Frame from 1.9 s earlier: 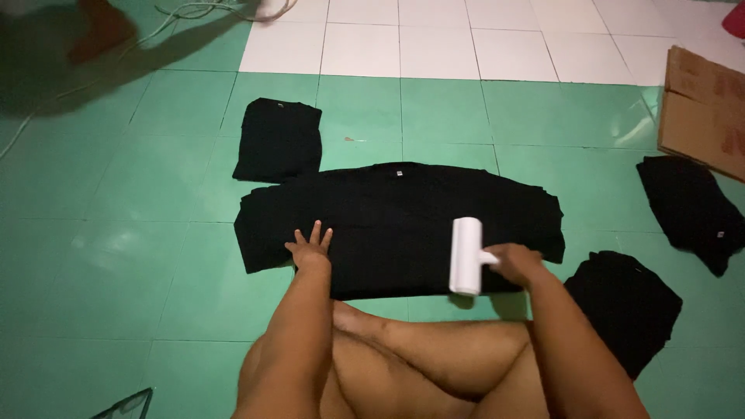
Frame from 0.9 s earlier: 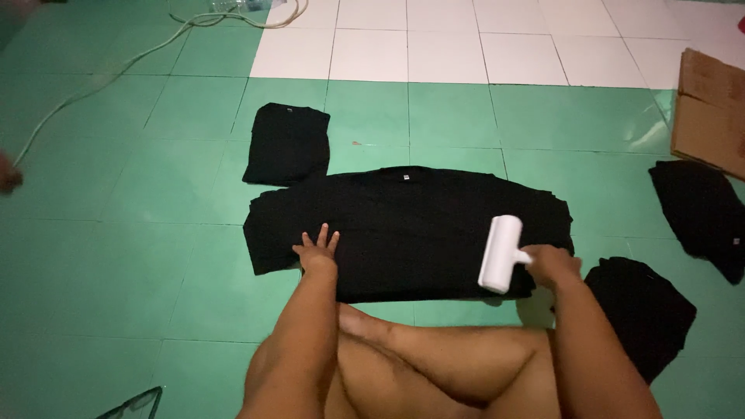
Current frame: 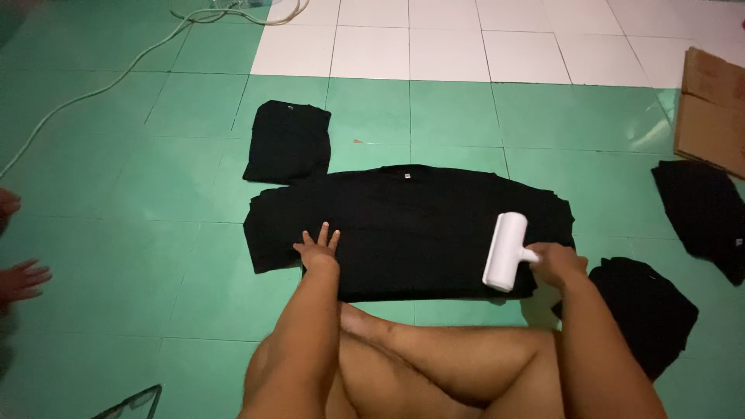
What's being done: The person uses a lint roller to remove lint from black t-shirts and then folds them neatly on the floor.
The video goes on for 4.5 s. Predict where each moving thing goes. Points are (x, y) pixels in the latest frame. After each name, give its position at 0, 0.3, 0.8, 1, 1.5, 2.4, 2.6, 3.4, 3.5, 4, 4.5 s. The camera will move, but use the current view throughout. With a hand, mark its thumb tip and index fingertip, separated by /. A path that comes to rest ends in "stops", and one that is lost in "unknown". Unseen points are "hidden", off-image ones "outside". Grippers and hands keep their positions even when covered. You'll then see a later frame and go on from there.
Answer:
white lint roller: (506, 251) (467, 235) (486, 238) (457, 239) (501, 252) (485, 236) (466, 261) (465, 256) (475, 260) (481, 235) (499, 261)
right hand: (529, 262)/(524, 248) (493, 251)/(487, 235) (511, 253)/(505, 238) (482, 255)/(477, 240) (525, 264)/(518, 250) (510, 254)/(505, 239) (493, 268)/(486, 255) (494, 266)/(487, 252) (502, 270)/(495, 257) (504, 257)/(502, 242) (523, 278)/(517, 262)

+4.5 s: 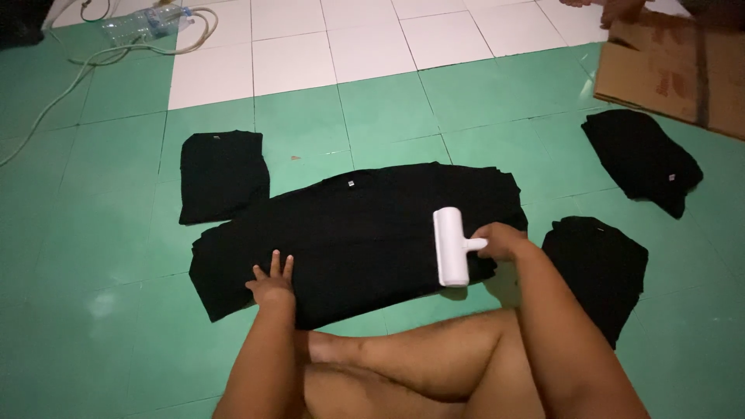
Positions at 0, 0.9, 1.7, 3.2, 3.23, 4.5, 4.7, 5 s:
white lint roller: (453, 247) (462, 234) (461, 224) (428, 235) (424, 241) (453, 223) (432, 240) (458, 241)
left hand: (279, 304)/(289, 260) (279, 306)/(288, 260) (278, 305)/(287, 259) (283, 323)/(286, 260) (283, 323)/(286, 260) (279, 314)/(287, 259) stops
right hand: (478, 258)/(470, 243) (487, 249)/(484, 239) (477, 247)/(484, 241) (452, 253)/(455, 248) (448, 257)/(451, 252) (475, 239)/(479, 238) (459, 251)/(461, 248) (489, 248)/(490, 249)

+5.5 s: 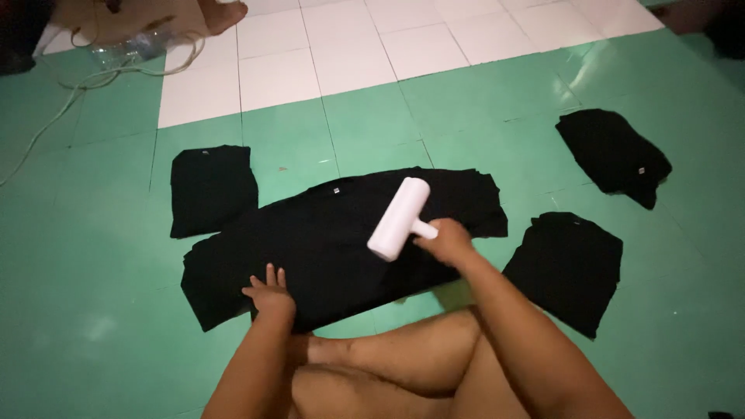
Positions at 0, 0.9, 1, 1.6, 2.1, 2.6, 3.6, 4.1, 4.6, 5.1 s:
white lint roller: (400, 219) (340, 223) (328, 219) (325, 267) (271, 289) (324, 288) (310, 277) (280, 254) (360, 227) (233, 260)
left hand: (281, 313)/(280, 274) (357, 238)/(357, 251) (344, 240)/(339, 253) (300, 282)/(299, 278) (250, 304)/(244, 305) (296, 292)/(290, 299) (282, 280)/(279, 288) (248, 261)/(247, 273) (335, 228)/(331, 238) (208, 263)/(198, 286)
right hand: (419, 244)/(426, 239) (365, 279)/(369, 262) (376, 277)/(385, 255) (391, 275)/(399, 250) stops

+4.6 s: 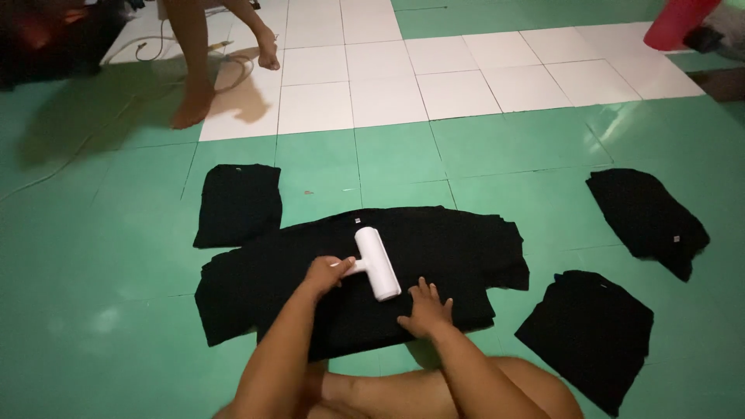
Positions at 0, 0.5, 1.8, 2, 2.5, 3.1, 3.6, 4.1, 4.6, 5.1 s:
white lint roller: (376, 263) (248, 281) (155, 382) (155, 382) (155, 382) (155, 382) hidden hidden hidden hidden
large black t-shirt: (365, 280) (365, 280) (365, 280) (365, 280) (364, 279) (360, 275) stops
left hand: (352, 261)/(346, 269) (224, 281)/(211, 302) (323, 339)/(318, 311) (345, 361)/(345, 325) (326, 321)/(323, 310) (315, 325)/(314, 324) (296, 338)/(288, 350) (270, 339)/(269, 339) (280, 335)/(278, 341) (276, 336)/(277, 335)
right hand: (401, 319)/(411, 293) (402, 319)/(412, 295) (391, 334)/(387, 308) (392, 338)/(389, 313) (393, 319)/(390, 308) (394, 313)/(394, 311) (400, 320)/(397, 317) (402, 318)/(399, 319) (401, 319)/(399, 320) (404, 313)/(399, 315)

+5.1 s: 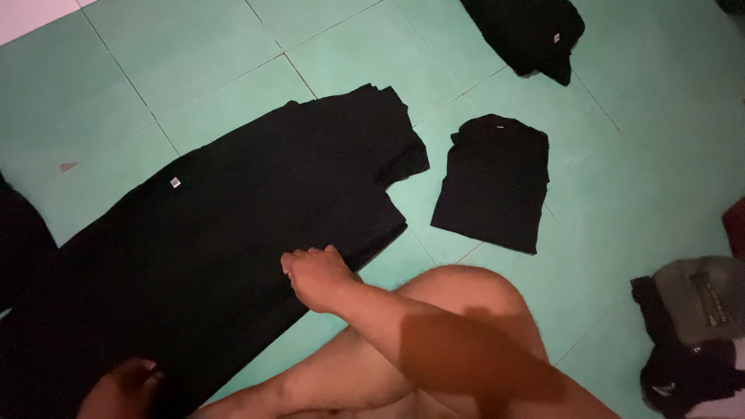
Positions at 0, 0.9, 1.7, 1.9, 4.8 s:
large black t-shirt: (215, 253) (217, 254) (212, 255) (213, 254) (231, 250)
left hand: (154, 373)/(158, 366) (112, 354)/(110, 352) (101, 358)/(106, 357) (101, 355)/(106, 357) unknown
right hand: (295, 274)/(292, 276) (315, 237)/(324, 226) (329, 219)/(338, 203) (368, 175)/(362, 171) (265, 160)/(261, 125)

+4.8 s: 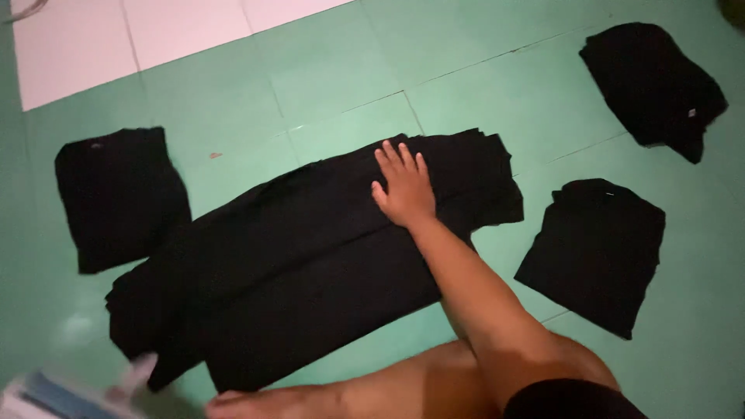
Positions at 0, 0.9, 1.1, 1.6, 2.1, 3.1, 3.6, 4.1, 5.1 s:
white lint roller: hidden (281, 274) (239, 257) (220, 256) (306, 202) (377, 149) (336, 205) (431, 146) (438, 160)
right hand: (372, 184)/(376, 153) (310, 286)/(303, 268) (271, 260)/(271, 245) (187, 255)/(230, 222) (279, 196)/(316, 172) (363, 136)/(388, 125) (313, 198)/(344, 178) (413, 131)/(445, 125) (415, 145)/(449, 136)

